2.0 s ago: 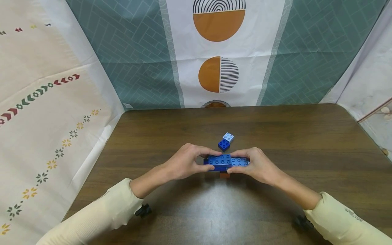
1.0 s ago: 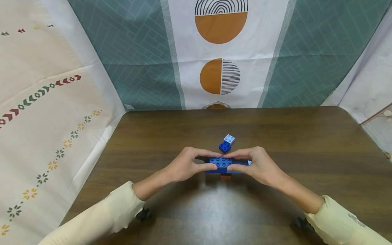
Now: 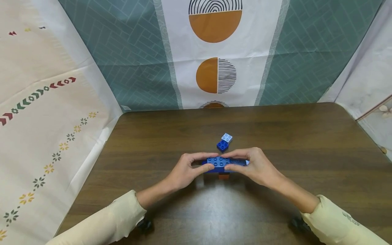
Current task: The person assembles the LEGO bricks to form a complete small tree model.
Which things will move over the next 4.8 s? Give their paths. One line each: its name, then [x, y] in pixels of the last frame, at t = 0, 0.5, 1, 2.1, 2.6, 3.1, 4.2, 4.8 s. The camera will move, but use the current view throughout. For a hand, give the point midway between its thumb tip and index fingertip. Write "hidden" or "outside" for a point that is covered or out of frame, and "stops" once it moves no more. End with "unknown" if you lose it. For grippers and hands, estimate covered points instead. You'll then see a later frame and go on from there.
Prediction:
dark blue 2x2 brick: [222, 146] [222, 146] [222, 146] [222, 146] [222, 146] [222, 146] [225, 144] [236, 145]
right hand: [221, 163] [221, 164] [222, 163] [237, 144] [228, 146] [223, 144] [224, 142] [233, 144]

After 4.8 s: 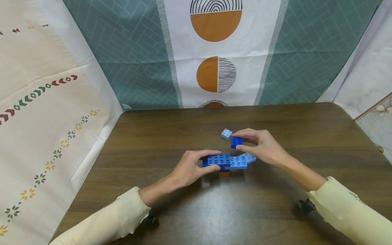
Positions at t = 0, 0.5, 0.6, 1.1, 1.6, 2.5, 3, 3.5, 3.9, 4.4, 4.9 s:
dark blue 2x2 brick: [236, 142] [236, 155] [236, 157] stops
right hand: [233, 142] [233, 155] [232, 157] [231, 159] [229, 159] [228, 161] [229, 161] [237, 153] [244, 152] [244, 155] [245, 157]

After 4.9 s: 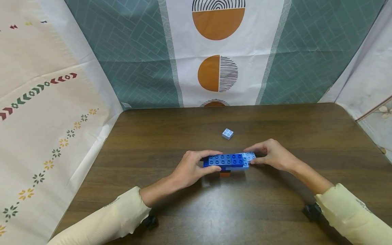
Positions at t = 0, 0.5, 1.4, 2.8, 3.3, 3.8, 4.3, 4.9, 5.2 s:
light blue 2x4 brick: [248, 157] [246, 146] [229, 154] [226, 158] stops
left hand: [220, 162] [220, 162] [218, 161] [219, 157] [219, 157] [219, 157] [212, 128] [226, 130] [229, 132]
right hand: [246, 157] [246, 147] [230, 154] [228, 159] stops

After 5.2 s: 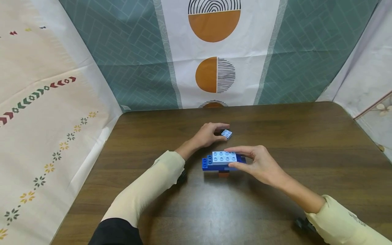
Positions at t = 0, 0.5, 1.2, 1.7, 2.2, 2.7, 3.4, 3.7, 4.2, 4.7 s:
light blue 2x2 brick: [226, 134] [224, 136] [219, 137] [222, 148] [222, 151] stops
left hand: [227, 132] [224, 133] [218, 137] [221, 148] [221, 151] [223, 154] [224, 155] [225, 156] [218, 155] [206, 160]
right hand: [225, 159] [225, 159] [225, 159] [227, 158] [227, 158] [228, 158] [228, 158] [228, 159] [230, 159] [236, 161]

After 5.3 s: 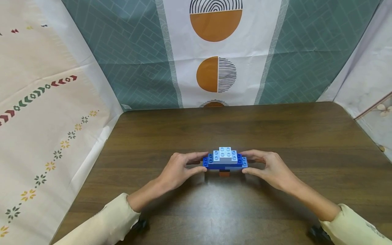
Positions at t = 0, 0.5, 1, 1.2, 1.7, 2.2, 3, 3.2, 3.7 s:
LEGO tree model with blue canopy and brown trunk: [225, 165] [225, 164] [225, 158] [224, 153] [224, 147] stops
dark blue 2x2 brick: [239, 159] [240, 159] [236, 153] [235, 147] [233, 141] stops
light blue 2x4 brick: [225, 159] [226, 159] [225, 147] [224, 141] [223, 136] stops
light blue 2x2 brick: [225, 152] [226, 152] [225, 139] [223, 134] stops
left hand: [206, 162] [206, 163] [205, 156] [205, 151] stops
right hand: [240, 163] [241, 164] [241, 156] [240, 151] [238, 147] stops

